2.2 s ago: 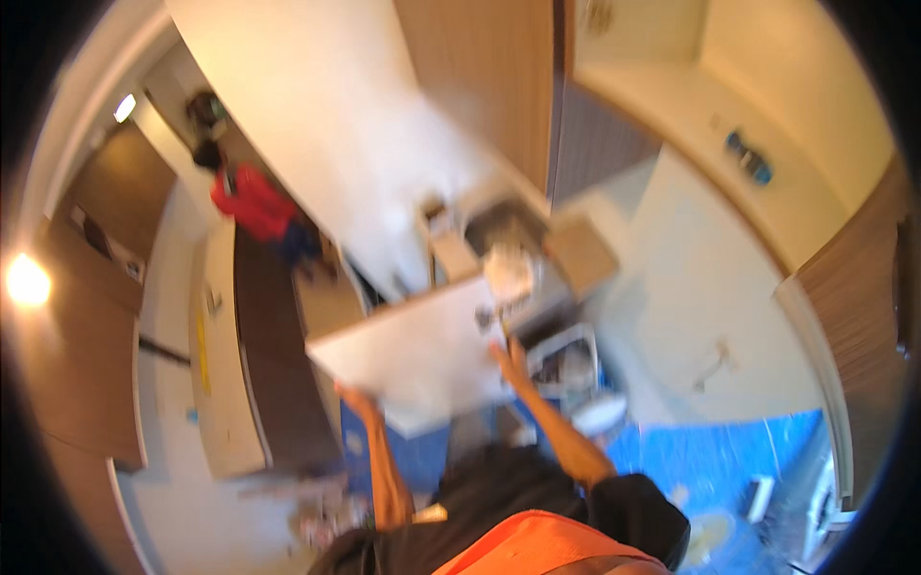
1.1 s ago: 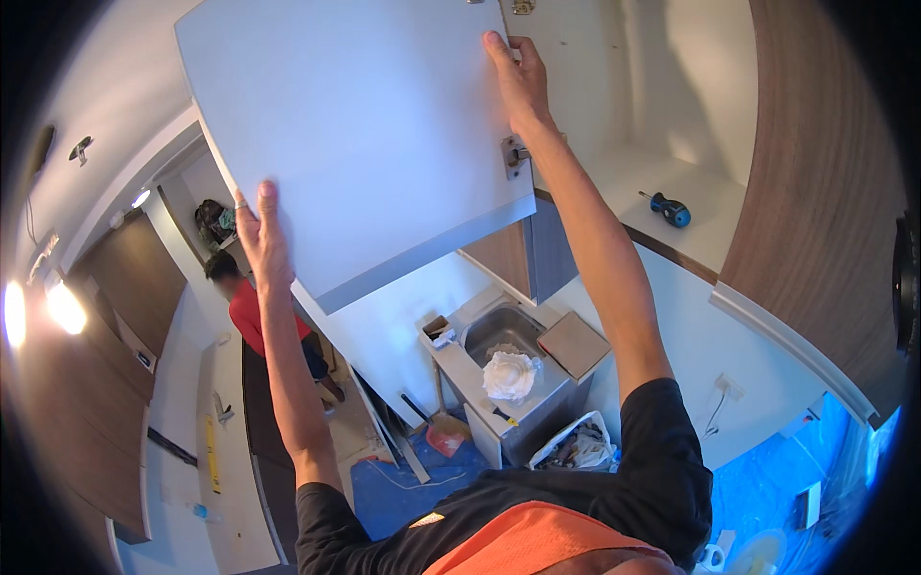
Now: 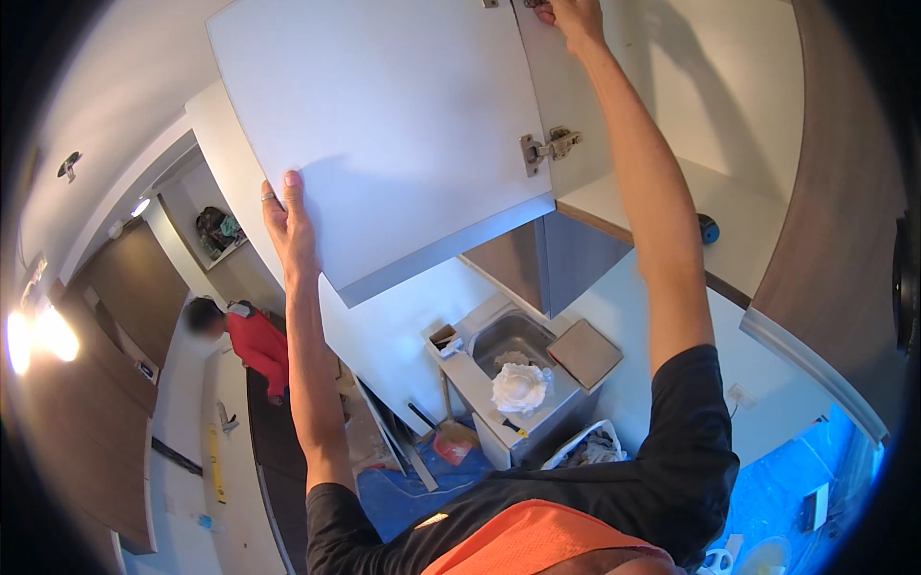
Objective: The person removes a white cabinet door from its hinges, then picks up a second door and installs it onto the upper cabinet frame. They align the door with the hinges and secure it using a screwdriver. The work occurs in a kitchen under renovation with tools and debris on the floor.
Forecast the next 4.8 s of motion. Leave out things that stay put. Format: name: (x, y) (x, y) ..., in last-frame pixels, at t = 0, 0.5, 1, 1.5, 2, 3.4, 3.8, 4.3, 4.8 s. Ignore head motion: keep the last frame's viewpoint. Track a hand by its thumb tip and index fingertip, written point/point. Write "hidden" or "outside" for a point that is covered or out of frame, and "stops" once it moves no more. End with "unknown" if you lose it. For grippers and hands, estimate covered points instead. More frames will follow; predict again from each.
white cabinet door with metal hinges: (386, 118) (395, 126) (400, 122) (391, 131) (376, 133) (382, 155) (391, 188) (402, 179) (397, 183)
left hand: (288, 174)/(286, 170) (284, 174)/(282, 167) (273, 181)/(269, 180) (280, 185)/(264, 182) (284, 192)/(258, 183) (279, 173)/(271, 179) (292, 171)/(285, 184) (294, 174)/(284, 177) (300, 172)/(294, 183)
right hand: outside outside outside outside outside (561, 139)/(576, 136) (577, 119)/(593, 122) (600, 94)/(612, 107) (598, 97)/(602, 104)

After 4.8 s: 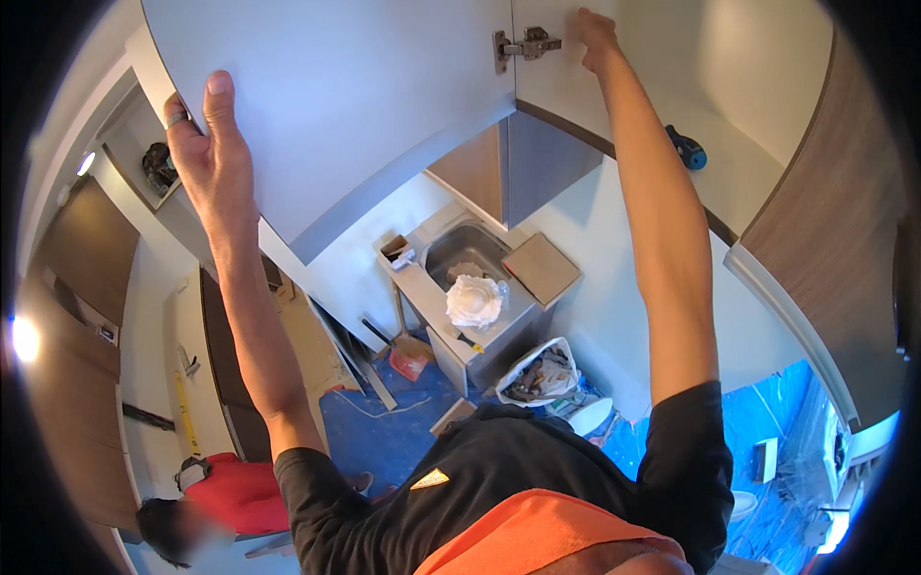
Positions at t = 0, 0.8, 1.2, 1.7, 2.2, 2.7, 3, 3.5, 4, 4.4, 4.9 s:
stubby blue and black screwdriver: (686, 149) (686, 149) (653, 100) (586, 56) (583, 56) (577, 52) (578, 53) (580, 53) (584, 63) (580, 59) (596, 71)
right hand: (580, 8)/(584, 17) (629, 87)/(640, 65) (630, 96)/(639, 77) (565, 57)/(576, 51) (562, 55)/(572, 47) (558, 54)/(569, 52) (561, 57)/(570, 55) (558, 56)/(570, 49) (553, 46)/(566, 51) (560, 59)/(562, 44) (555, 45)/(561, 58)

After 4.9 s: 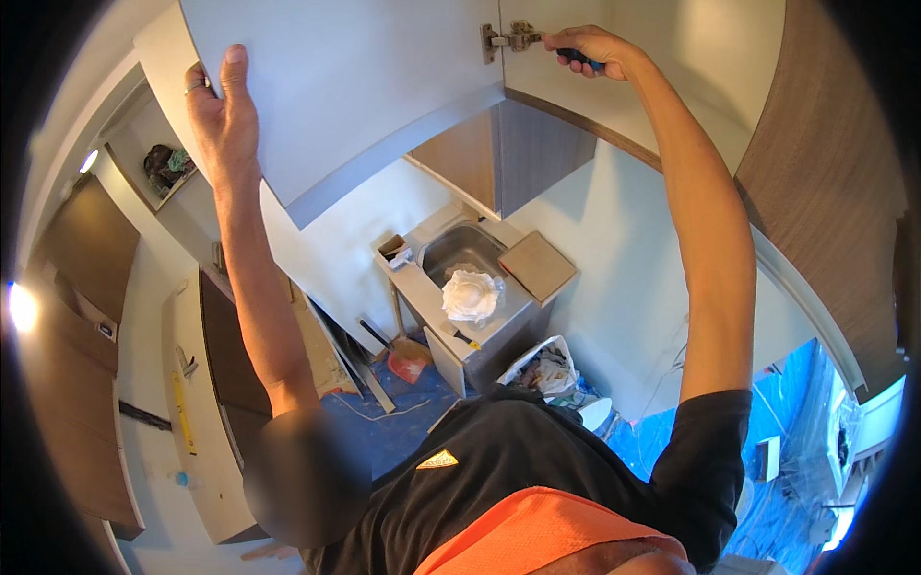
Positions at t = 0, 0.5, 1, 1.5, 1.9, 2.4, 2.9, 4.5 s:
white cabinet door with metal hinges: (345, 60) (350, 75) (348, 65) (342, 7) (336, 8) (336, 12) (334, 20) (317, 12)
stubby blue and black screwdriver: (576, 55) (555, 47) (552, 43) outside (612, 73) (604, 64) stops
left hand: (235, 43)/(231, 53) (237, 44)/(232, 54) (237, 46)/(232, 58) (238, 45)/(237, 55) (232, 49)/(232, 56) (208, 67)/(202, 67) (192, 77)/(174, 84) (208, 70)/(198, 74)
right hand: (542, 38)/(548, 51) (544, 52)/(554, 41) (554, 52)/(550, 33) outside (588, 69)/(595, 60) outside outside outside

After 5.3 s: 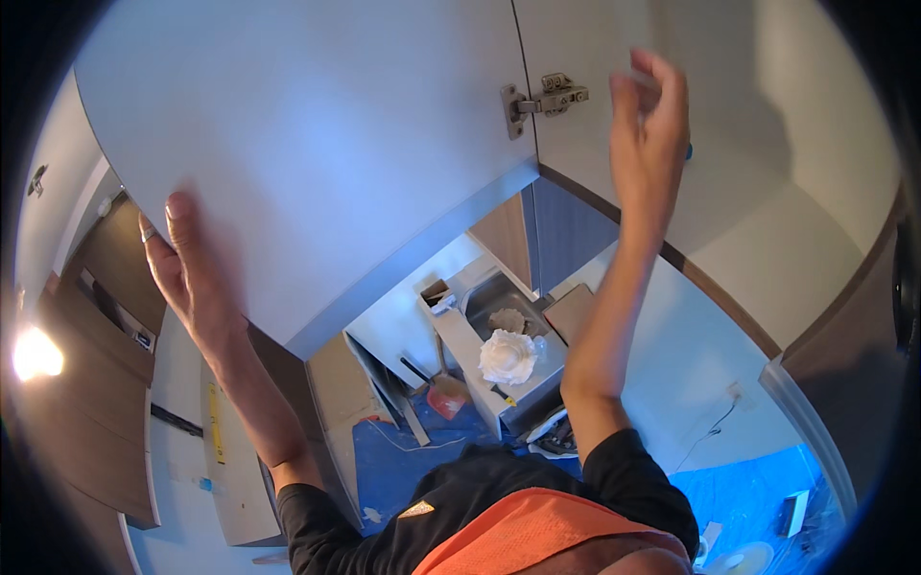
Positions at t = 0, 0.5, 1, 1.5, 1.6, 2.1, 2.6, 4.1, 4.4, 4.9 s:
white cabinet door with metal hinges: (309, 129) (326, 132) (354, 132) (357, 139) (357, 146) (372, 107) (367, 116) (383, 110) (381, 112) (344, 158)
left hand: (174, 196)/(184, 176) (155, 242)/(150, 245) (144, 277)/(148, 291) (142, 279)/(144, 287) (139, 283)/(144, 288) (132, 296)/(149, 280) (133, 311)/(142, 292) (132, 300)/(146, 288) (141, 312)/(139, 296) (161, 245)/(144, 227)
right hand: (594, 65)/(611, 50) (501, 214)/(475, 212) (491, 214)/(467, 207) (478, 225)/(470, 220) (475, 237)/(477, 241) (524, 138)/(561, 108) (534, 134)/(541, 128) (531, 120)/(590, 98) (531, 115)/(590, 95) (581, 121)/(605, 85)

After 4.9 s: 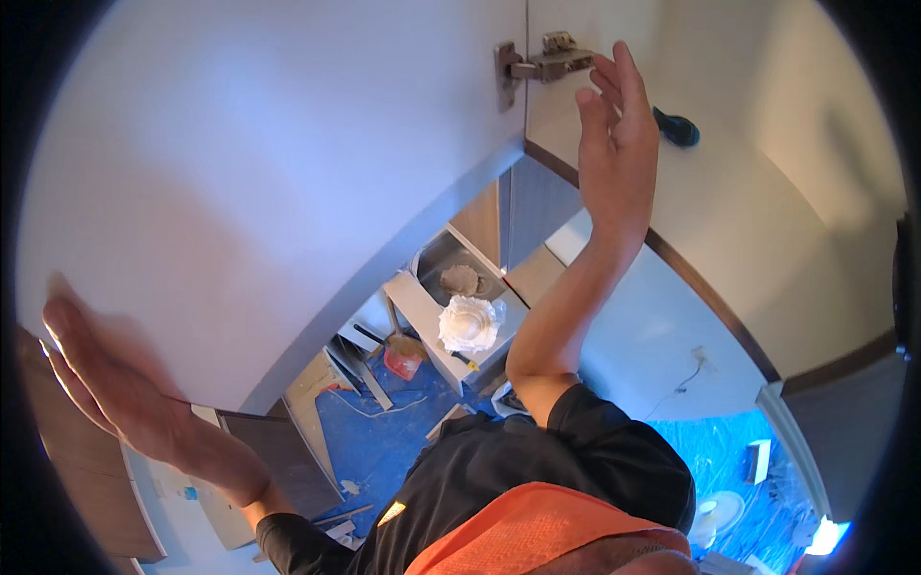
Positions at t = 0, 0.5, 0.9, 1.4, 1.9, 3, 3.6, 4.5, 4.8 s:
white cabinet door with metal hinges: (266, 151) (251, 133) (250, 135) (212, 108) (215, 90) (199, 128) (205, 132) (156, 122) (204, 75)
left hand: (68, 349)/(50, 311) (47, 268)/(55, 248) unknown
right hand: (584, 95)/(617, 54) (526, 211)/(549, 176) (449, 187)/(419, 186) (456, 180)/(423, 180) (453, 176)/(417, 171) (452, 205)/(458, 190) (514, 60)/(590, 51) outside unknown

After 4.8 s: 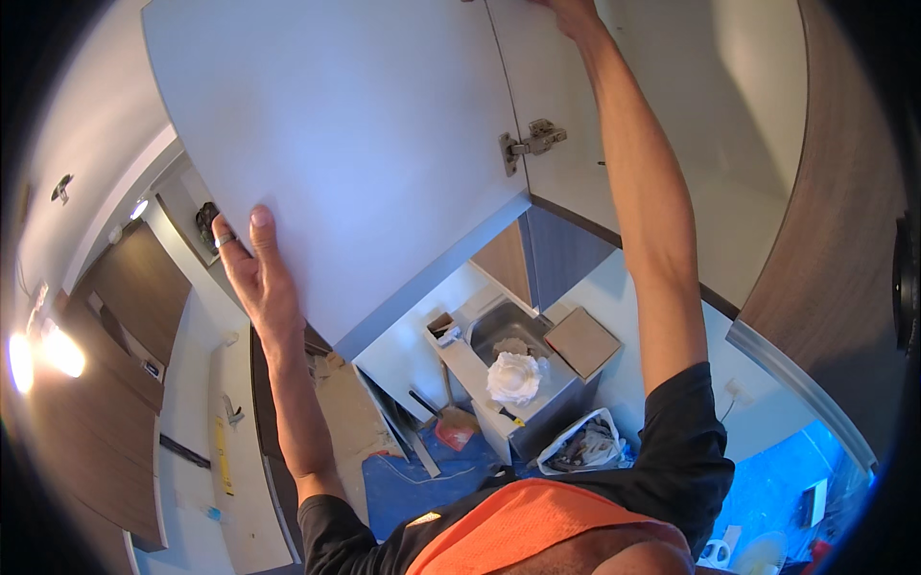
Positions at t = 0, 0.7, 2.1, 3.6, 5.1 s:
white cabinet door with metal hinges: (345, 144) (355, 138) (345, 134) (358, 111) (353, 115)
left hand: (254, 205)/(252, 202) (235, 218)/(220, 204) (248, 209)/(239, 194) (245, 212)/(224, 202) (247, 212)/(222, 202)

